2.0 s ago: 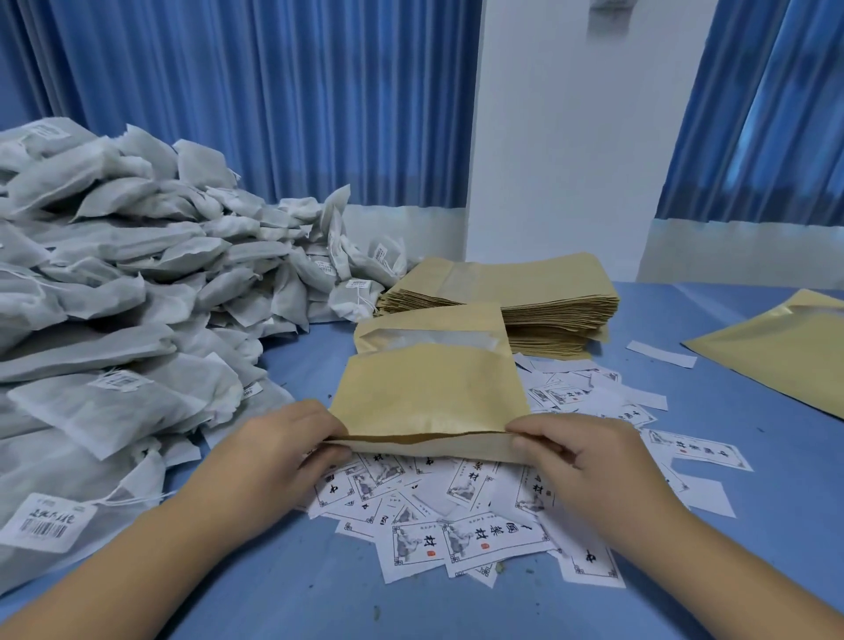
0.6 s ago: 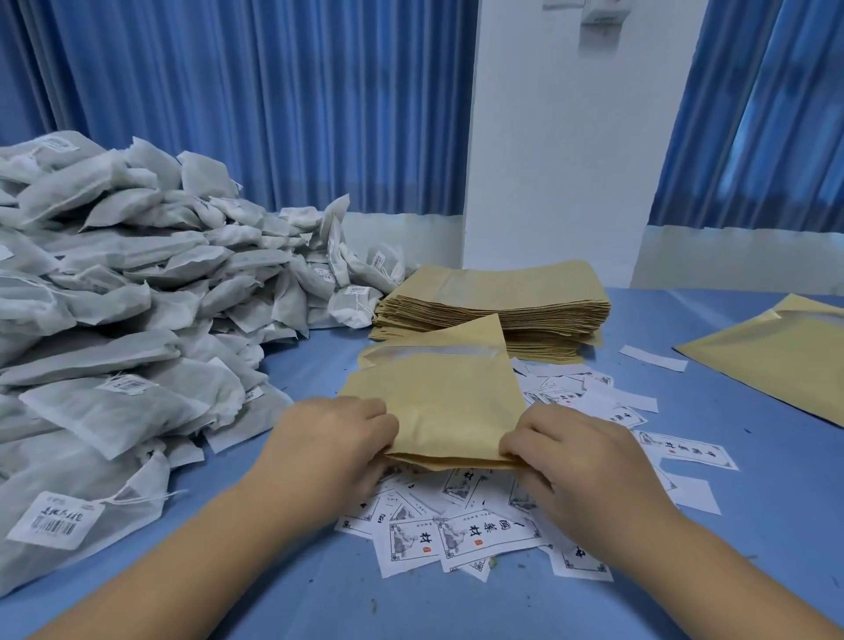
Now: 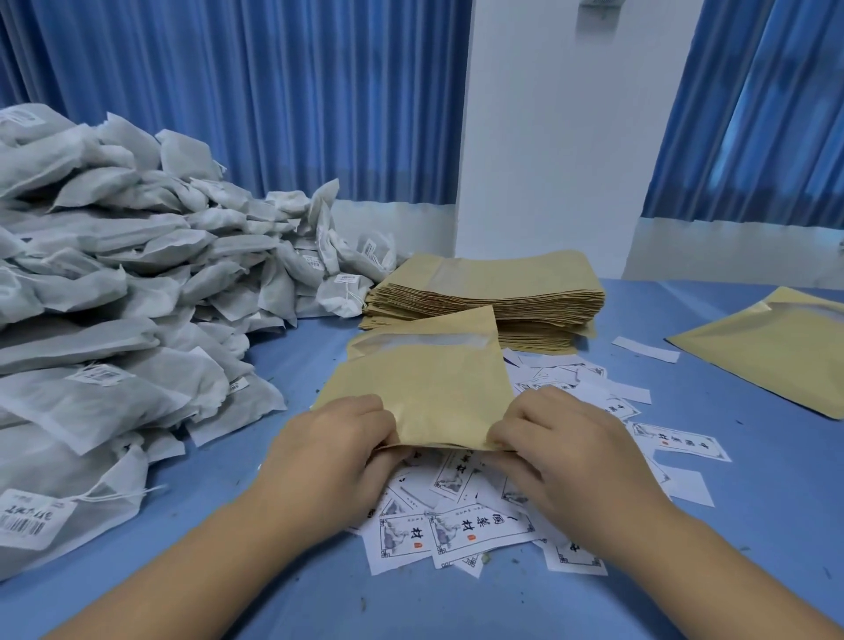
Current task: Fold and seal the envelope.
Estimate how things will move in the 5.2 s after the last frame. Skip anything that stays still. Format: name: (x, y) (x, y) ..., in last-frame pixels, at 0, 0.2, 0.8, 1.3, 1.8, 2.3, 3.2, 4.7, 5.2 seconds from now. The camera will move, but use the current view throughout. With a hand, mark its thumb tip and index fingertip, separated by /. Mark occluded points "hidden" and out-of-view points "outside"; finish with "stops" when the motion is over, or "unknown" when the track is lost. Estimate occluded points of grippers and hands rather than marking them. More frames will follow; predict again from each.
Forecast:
filled kraft paper envelope: (425, 383) (423, 384) (418, 390) (431, 394) (445, 394) (455, 395) (446, 382) outside outside
left hand: (401, 454)/(379, 461) (402, 463)/(397, 449) (423, 458)/(409, 455) (396, 480)/(390, 466) (397, 476)/(387, 463) (396, 469)/(385, 459) (344, 387)/(341, 379) outside/(838, 274) (702, 340)/(702, 342)
right hand: (492, 448)/(504, 450) (515, 451)/(510, 455) (491, 451)/(495, 461) (481, 477)/(470, 483) (464, 491)/(456, 486) (459, 477)/(456, 478) (521, 463)/(532, 461) outside (787, 370)/(791, 371)

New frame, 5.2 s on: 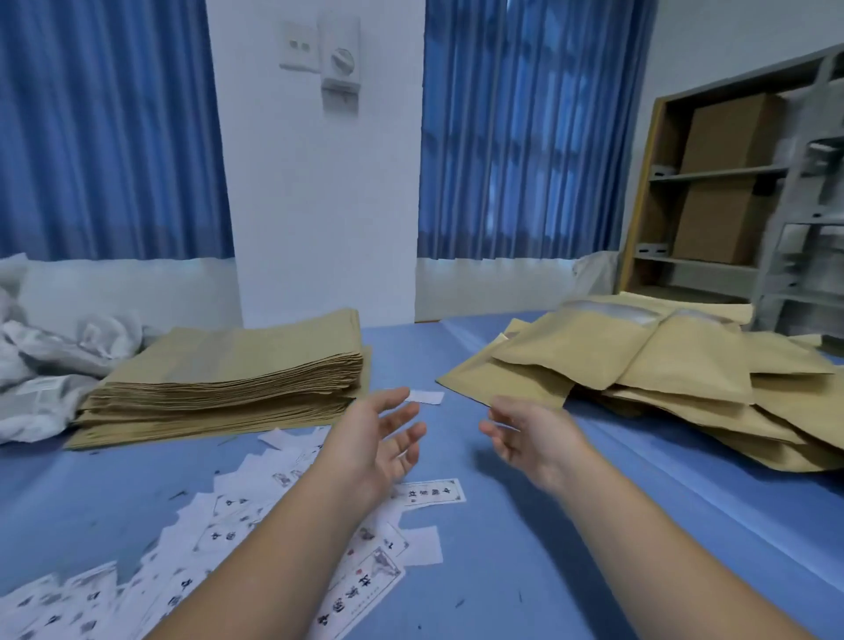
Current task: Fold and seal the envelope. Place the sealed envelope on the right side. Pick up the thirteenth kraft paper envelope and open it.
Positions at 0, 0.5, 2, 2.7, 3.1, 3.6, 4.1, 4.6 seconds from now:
kraft paper envelope: (244, 351) (244, 351) (158, 419) (163, 398) (154, 407) (143, 398) (143, 407) (145, 407)
left hand: (412, 399)/(415, 400) (47, 488)/(64, 471) (35, 463)/(79, 446) (46, 437)/(84, 434) (30, 426)/(87, 418) (31, 426)/(79, 414) (61, 454)/(79, 443) (51, 458)/(84, 433)
right hand: (488, 406)/(490, 406) (243, 384)/(247, 409) (63, 548)/(8, 482) (24, 495)/(35, 455) (22, 456)/(39, 439) (26, 435)/(33, 442) (18, 480)/(72, 447) (75, 421)/(88, 432)

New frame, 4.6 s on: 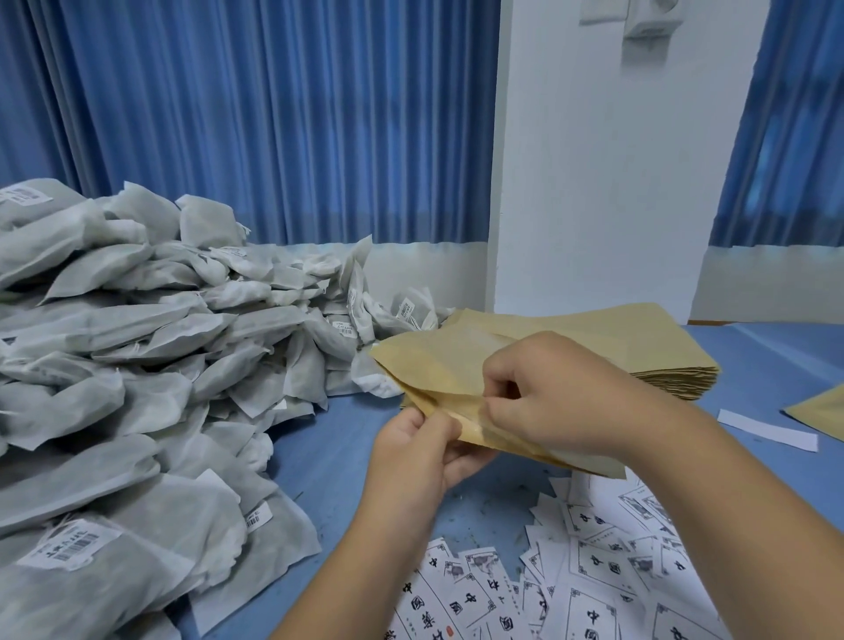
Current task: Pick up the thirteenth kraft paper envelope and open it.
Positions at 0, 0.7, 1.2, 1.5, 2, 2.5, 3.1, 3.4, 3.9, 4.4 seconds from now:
kraft paper envelope: (501, 389) (494, 389) (498, 398) (509, 409) (513, 407) (544, 452) (500, 433) (459, 410) (462, 400) (449, 396)
bunch of small white packages: (50, 238) (50, 238) (50, 238) (50, 238) (50, 238) (50, 238) (50, 238) (50, 238) (50, 238) (66, 230)
left hand: (454, 428)/(475, 409) (456, 434)/(477, 427) (473, 442)/(499, 427) (479, 430)/(508, 416) (477, 421)/(487, 408) (437, 483)/(441, 471) (419, 441)/(435, 398) (371, 401)/(362, 345) (156, 241)/(158, 203) (102, 266)/(36, 234)
right hand: (487, 400)/(499, 413) (451, 415)/(462, 423) (457, 452)/(508, 440) (467, 424)/(518, 420) (482, 401)/(518, 400) (493, 384)/(512, 392) (490, 353)/(459, 335) (431, 325)/(385, 327) (428, 345)/(382, 329) (415, 358)/(370, 347)

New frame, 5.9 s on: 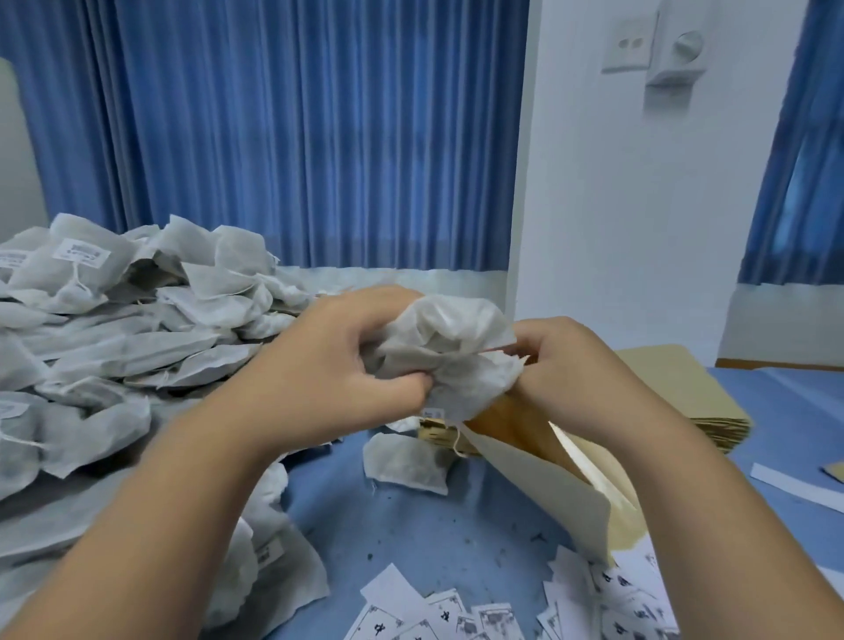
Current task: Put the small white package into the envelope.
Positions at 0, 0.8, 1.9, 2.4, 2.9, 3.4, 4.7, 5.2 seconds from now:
kraft paper envelope: (561, 462) (590, 405) (550, 404) (556, 419) (576, 408) (584, 409) (589, 418) (582, 425)
bunch of small white packages: (446, 350) (500, 406) (530, 411) (526, 428) (542, 423) (555, 418) (561, 443) hidden
small white package with barcode tag: (398, 403) (398, 403) (398, 403) (398, 403) (406, 409) (401, 418) (497, 429) (536, 423)
small white package: (409, 462) (409, 462) (409, 462) (409, 462) (404, 453) (398, 445) hidden hidden
left hand: (426, 381)/(441, 360) (518, 440)/(498, 369) (546, 472)/(548, 417) (416, 479)/(415, 424) (410, 415)/(392, 450) (391, 389)/(376, 424) (457, 457)/(502, 415) (507, 428)/(521, 389)
right hand: (491, 371)/(464, 372) (523, 354)/(479, 344) (523, 328)/(487, 322) (524, 357)/(489, 354) (539, 351)/(502, 346) (550, 346)/(514, 339) (536, 359)/(506, 360) (535, 361)/(500, 361)

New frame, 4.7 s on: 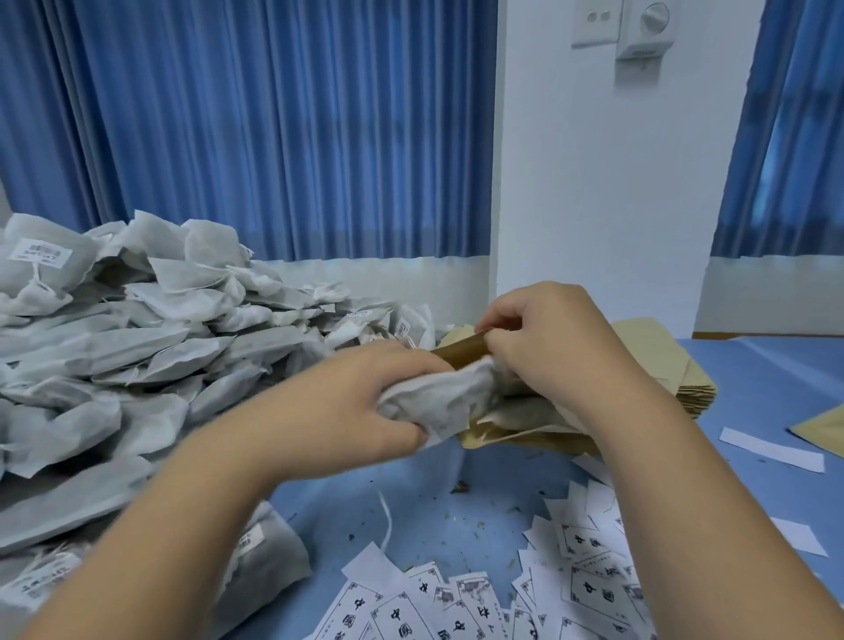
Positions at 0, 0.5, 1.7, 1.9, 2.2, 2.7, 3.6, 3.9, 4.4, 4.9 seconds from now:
kraft paper envelope: (554, 389) (547, 396) (503, 397) (485, 402) (485, 399) (515, 394) (508, 394) (510, 390) (529, 404) (522, 394)
bunch of small white packages: (525, 414) hidden hidden hidden hidden (493, 408) (499, 410) (504, 406) (504, 414) hidden
small white package with barcode tag: (442, 399) (481, 391) (473, 400) (456, 383) hidden hidden (464, 370) (469, 364) hidden hidden
small white package: (227, 392) (227, 392) (227, 392) (227, 392) (227, 392) (227, 392) (244, 390) (310, 321) (478, 364) (502, 389)
left hand: (423, 434)/(466, 391) (471, 403)/(483, 364) (456, 413)/(498, 401) (435, 390)/(441, 383) (457, 391)/(452, 389) (445, 381)/(481, 376) (245, 385)/(230, 385) (297, 312)/(281, 329) (473, 356)/(458, 359) (467, 439)/(464, 426)
right hand: (502, 336)/(472, 338) (500, 337)/(466, 339) (449, 315)/(413, 315) (439, 313)/(406, 314) (444, 300)/(413, 303) (468, 320)/(446, 322) (476, 331)/(454, 336) (480, 326)/(459, 331) (487, 329)/(473, 332) (471, 322)/(463, 330)

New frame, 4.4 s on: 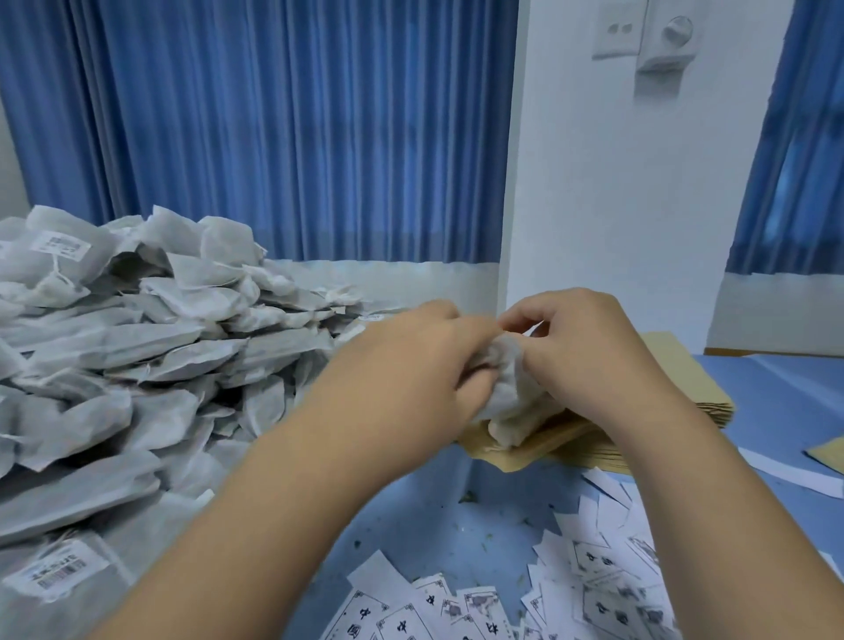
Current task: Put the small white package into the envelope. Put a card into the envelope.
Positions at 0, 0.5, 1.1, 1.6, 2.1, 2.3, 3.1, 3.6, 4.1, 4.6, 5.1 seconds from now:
kraft paper envelope: (547, 416) (541, 405) (530, 404) (523, 398) (597, 401) (575, 383) (524, 405) (548, 404) (591, 430) (579, 413) (575, 403)
bunch of small white packages: (521, 425) hidden hidden hidden hidden hidden (550, 411) (573, 419) (594, 434) hidden hidden
small white package: (504, 373) (520, 399) (482, 416) (484, 440) hidden hidden hidden hidden hidden hidden hidden
white printed card: hidden hidden hidden outside outside outside outside outside (589, 556) (574, 433) hidden
left hand: (495, 364)/(479, 367) (481, 448)/(480, 435) (467, 378)/(468, 329) (487, 374)/(529, 389) (523, 361)/(568, 343) (503, 339)/(541, 319) (454, 347)/(453, 381) (474, 352)/(510, 373) (517, 396)/(562, 383) (547, 398)/(558, 377) (537, 389)/(558, 377)
right hand: (506, 337)/(491, 340) (490, 330)/(481, 338) (489, 349)/(476, 351) (528, 418)/(496, 413) (547, 478)/(534, 431) (523, 406)/(514, 401) outside outside (622, 575)/(643, 603) (587, 463)/(591, 474) (533, 428)/(540, 450)

